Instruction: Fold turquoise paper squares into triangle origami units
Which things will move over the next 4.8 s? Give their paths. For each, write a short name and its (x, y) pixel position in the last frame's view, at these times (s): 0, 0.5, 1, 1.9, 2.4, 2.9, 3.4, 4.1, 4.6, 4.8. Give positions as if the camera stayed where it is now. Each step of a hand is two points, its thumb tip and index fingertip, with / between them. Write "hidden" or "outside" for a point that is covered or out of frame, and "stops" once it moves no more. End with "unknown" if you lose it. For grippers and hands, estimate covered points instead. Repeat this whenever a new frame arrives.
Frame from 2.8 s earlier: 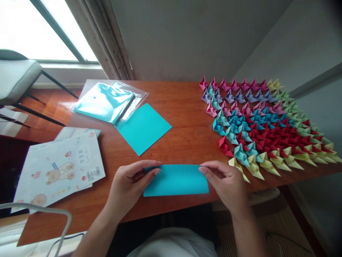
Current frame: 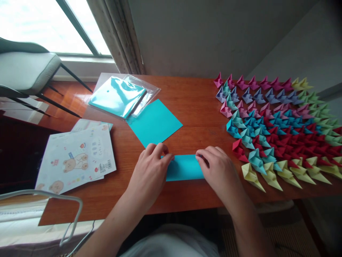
folded turquoise paper sheet: (183, 168) (182, 168) (180, 164) (180, 170) (180, 168) (180, 168) (184, 167) (186, 183) (192, 187) (194, 187)
left hand: (167, 160)/(173, 161) (175, 167)/(181, 167) (180, 173)/(182, 168) (167, 176)/(174, 165) (198, 212)/(192, 183) (171, 206)/(169, 182) (173, 200)/(171, 175) (171, 190)/(179, 175) (179, 192)/(182, 192) (180, 192)/(182, 198)
right hand: (197, 156)/(196, 159) (189, 161)/(188, 164) (189, 166)/(188, 163) (191, 168)/(186, 161) (195, 171)/(187, 161) (194, 171)/(188, 161) (199, 182)/(193, 175) (194, 212)/(186, 210) (200, 184)/(196, 183) (199, 178)/(198, 171)

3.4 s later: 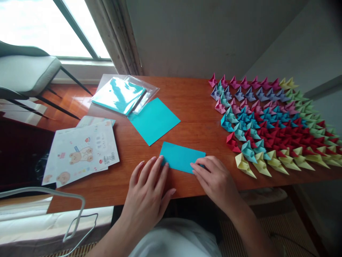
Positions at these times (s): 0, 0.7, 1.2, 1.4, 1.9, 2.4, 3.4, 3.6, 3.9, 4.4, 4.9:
folded turquoise paper sheet: (182, 158) (184, 172) (189, 174) (190, 173) (189, 179) (189, 181) (192, 178) (193, 179) (191, 177) (192, 171) (195, 168)
left hand: (172, 187)/(170, 165) (170, 179)/(177, 165) (177, 178)/(180, 178) (178, 177)/(180, 182) (182, 172)/(181, 176) (182, 173)/(182, 179) (183, 170)/(179, 171) (182, 168)/(178, 170) (178, 165)/(176, 168) (181, 168)/(179, 174) (184, 171)/(180, 184)
right hand: (196, 171)/(190, 166) (192, 196)/(184, 195) (196, 171)/(193, 170) (196, 166)/(194, 159) (192, 168)/(190, 163) (192, 167)/(191, 167) (203, 168)/(202, 171) (204, 169)/(203, 170) (204, 169)/(202, 170) (206, 165)/(204, 167) (209, 161)/(207, 164)

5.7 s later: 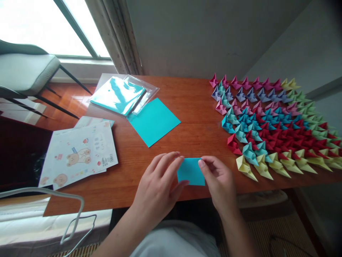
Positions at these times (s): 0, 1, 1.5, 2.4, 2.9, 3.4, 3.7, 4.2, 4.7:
folded turquoise paper sheet: (191, 171) (190, 173) (193, 172) (182, 168) (178, 169) stops
left hand: (185, 179)/(183, 159) (190, 205)/(186, 171) (204, 207)/(199, 171) (165, 169)/(176, 157) (167, 170)/(177, 157) stops
right hand: (199, 161)/(198, 161) (197, 162)/(196, 161) (198, 163)/(198, 161) (198, 162)/(195, 159) (191, 180)/(180, 176) stops

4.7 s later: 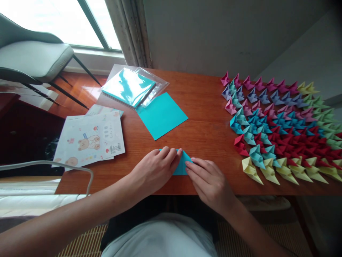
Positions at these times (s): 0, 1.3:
left hand: (172, 163)/(182, 151) (173, 174)/(182, 164)
right hand: (193, 176)/(184, 170) (185, 148)/(193, 155)

